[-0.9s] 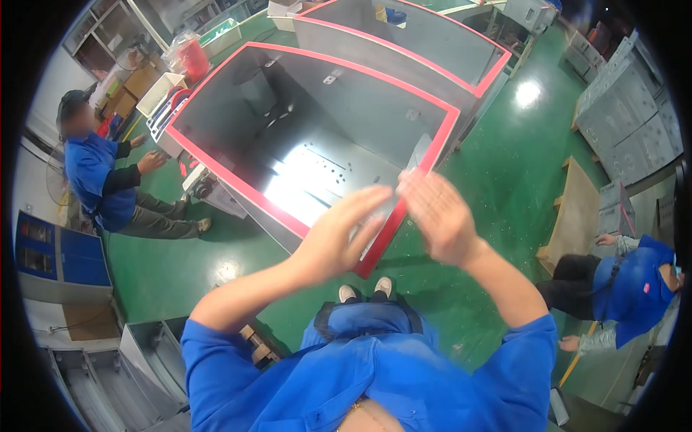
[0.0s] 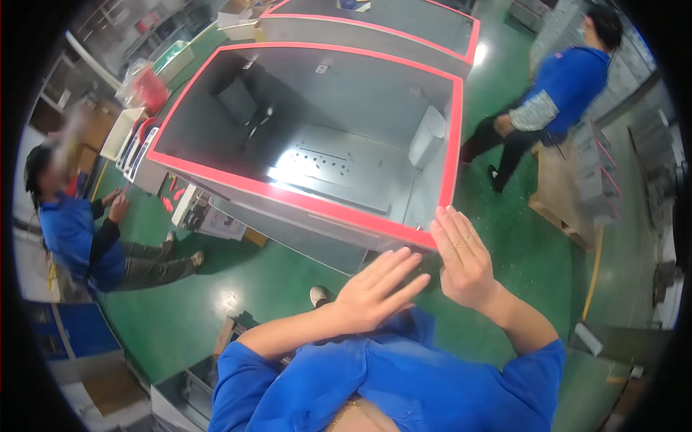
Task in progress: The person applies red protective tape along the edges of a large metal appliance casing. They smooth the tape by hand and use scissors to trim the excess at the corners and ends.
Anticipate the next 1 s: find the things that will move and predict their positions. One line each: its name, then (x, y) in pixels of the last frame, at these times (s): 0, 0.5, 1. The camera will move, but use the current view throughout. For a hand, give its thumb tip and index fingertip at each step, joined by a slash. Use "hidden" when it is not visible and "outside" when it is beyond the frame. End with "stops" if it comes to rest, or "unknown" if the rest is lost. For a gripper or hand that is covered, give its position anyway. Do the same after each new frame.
left hand: (405, 302)/(421, 273) (260, 271)/(251, 242) (169, 191)/(153, 178)
right hand: (448, 250)/(439, 219) (420, 201)/(454, 161) (453, 112)/(463, 91)

